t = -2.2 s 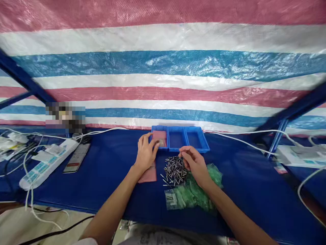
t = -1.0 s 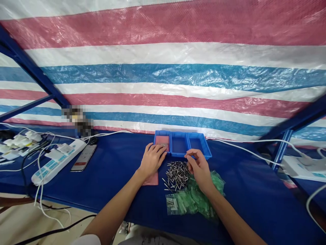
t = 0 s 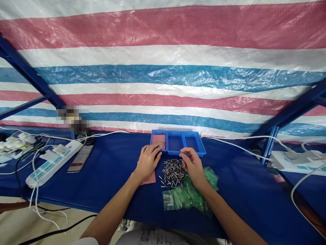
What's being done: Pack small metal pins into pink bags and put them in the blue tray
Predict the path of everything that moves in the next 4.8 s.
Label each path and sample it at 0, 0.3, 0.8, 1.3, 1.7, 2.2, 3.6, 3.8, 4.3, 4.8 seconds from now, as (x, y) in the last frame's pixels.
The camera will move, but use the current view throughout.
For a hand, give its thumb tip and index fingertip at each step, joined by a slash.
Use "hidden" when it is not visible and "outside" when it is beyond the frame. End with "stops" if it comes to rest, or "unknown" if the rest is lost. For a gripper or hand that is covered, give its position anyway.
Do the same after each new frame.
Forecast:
pink bag of small metal pins: (148, 175) (148, 175) (148, 175) (148, 175) (148, 175) (148, 175) (173, 161) (174, 160) (172, 155) (173, 156)
left hand: (161, 153)/(163, 148) (161, 153)/(163, 148) (160, 153)/(163, 148) (160, 153)/(163, 148) (154, 151)/(157, 147) (148, 169)/(145, 160) (161, 157)/(171, 153) (165, 164)/(173, 154) (168, 160)/(172, 157) (168, 158)/(170, 159)
right hand: (182, 152)/(182, 152) (183, 152)/(183, 152) (185, 149)/(185, 150) (184, 151)/(183, 151) (184, 151)/(184, 151) (183, 151)/(183, 151) (178, 155)/(178, 156) (179, 154)/(178, 155) (179, 154)/(177, 153) (178, 155)/(177, 158)

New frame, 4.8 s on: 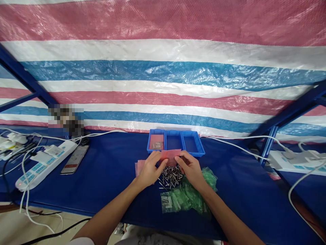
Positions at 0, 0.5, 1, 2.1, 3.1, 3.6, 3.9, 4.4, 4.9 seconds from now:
pink bag of small metal pins: (171, 157) (171, 158) (172, 157) (168, 151) (168, 151) (168, 152) (168, 151) (170, 154) (171, 153)
left hand: (167, 160)/(168, 161) (168, 160)/(168, 161) (169, 162)/(169, 161) (167, 158)/(165, 164) (167, 158)/(162, 166) (162, 155)/(163, 163) (166, 158)/(163, 164) (168, 161)/(167, 163) (167, 160)/(162, 165)
right hand: (177, 156)/(175, 159) (174, 159)/(173, 162) (174, 160)/(172, 160) (172, 160)/(173, 165) (172, 162)/(172, 164) (173, 161)/(174, 164) (173, 160)/(175, 163) (174, 158)/(173, 160) (172, 160)/(169, 155)

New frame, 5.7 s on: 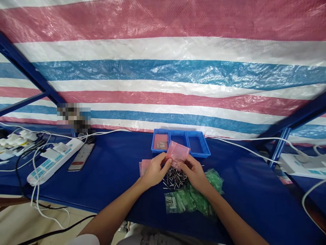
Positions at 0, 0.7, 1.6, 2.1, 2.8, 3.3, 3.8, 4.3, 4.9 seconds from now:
left hand: (171, 160)/(166, 166) (169, 158)/(164, 164) (170, 159)/(165, 165) (175, 170)/(174, 165) (167, 161)/(176, 153) (168, 156)/(168, 160) (170, 160)/(175, 162) (169, 163)/(177, 154) (168, 159)/(172, 156)
right hand: (177, 162)/(174, 155) (175, 163)/(172, 161) (179, 158)/(178, 159) (183, 155)/(184, 154) (186, 154)/(185, 152) (182, 156)/(181, 157) (187, 153)/(184, 154) (185, 153)/(185, 157) (183, 154)/(181, 158)

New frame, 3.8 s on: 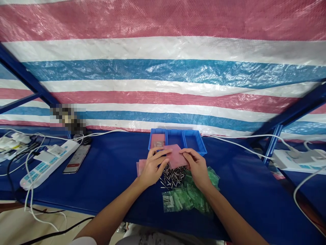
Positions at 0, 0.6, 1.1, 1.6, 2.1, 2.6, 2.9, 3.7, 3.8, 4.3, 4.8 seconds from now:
left hand: (167, 159)/(172, 161) (166, 162)/(174, 153) (165, 158)/(169, 155) (162, 157)/(165, 146) (168, 157)/(167, 160) (167, 158)/(169, 159) (165, 157)/(170, 152) (166, 158)/(169, 155) (165, 156)/(166, 157) (165, 157)/(166, 164) (162, 160)/(172, 154)

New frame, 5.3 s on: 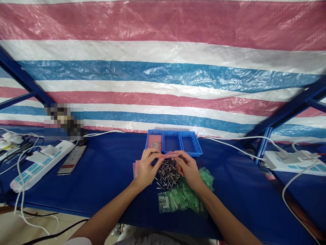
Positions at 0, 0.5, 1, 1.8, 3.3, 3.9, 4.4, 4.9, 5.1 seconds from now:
left hand: (162, 159)/(164, 157) (159, 160)/(164, 150) (161, 158)/(163, 156) (162, 162)/(168, 155) (163, 162)/(169, 156) (159, 158)/(162, 149) (161, 157)/(163, 156) (161, 159)/(162, 153) (160, 161)/(167, 154)
right hand: (175, 156)/(173, 156) (174, 155)/(177, 151) (177, 155)/(174, 155) (178, 154)/(177, 156) (179, 154)/(178, 154) (176, 155)/(177, 154) (177, 154)/(174, 154) (176, 154)/(178, 156) (177, 153)/(180, 153)

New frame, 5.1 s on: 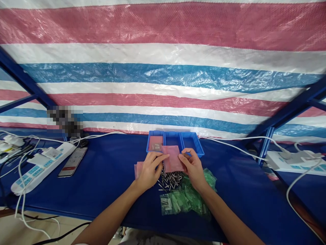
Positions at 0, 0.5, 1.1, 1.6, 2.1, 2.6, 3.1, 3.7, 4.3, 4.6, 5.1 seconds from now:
pink bag of small metal pins: (172, 159) (167, 158) (174, 161) (170, 156) (153, 148) (156, 142) stops
left hand: (162, 161)/(169, 155) (164, 157)/(161, 163) (163, 164)/(169, 163) (163, 160)/(168, 155) (150, 146)/(145, 140) (153, 146)/(155, 140) (154, 147)/(156, 142) (160, 153)/(162, 146) (158, 151)/(160, 146) (155, 155)/(157, 150) (155, 187)/(156, 166)
right hand: (179, 154)/(182, 154) (176, 156)/(176, 159) (178, 155)/(177, 157) (177, 155)/(179, 162) (177, 154)/(176, 161) (178, 154)/(176, 160) (177, 154)/(176, 160) (165, 173)/(164, 164) (165, 175)/(162, 167) (165, 174)/(163, 168) (166, 170)/(165, 167)

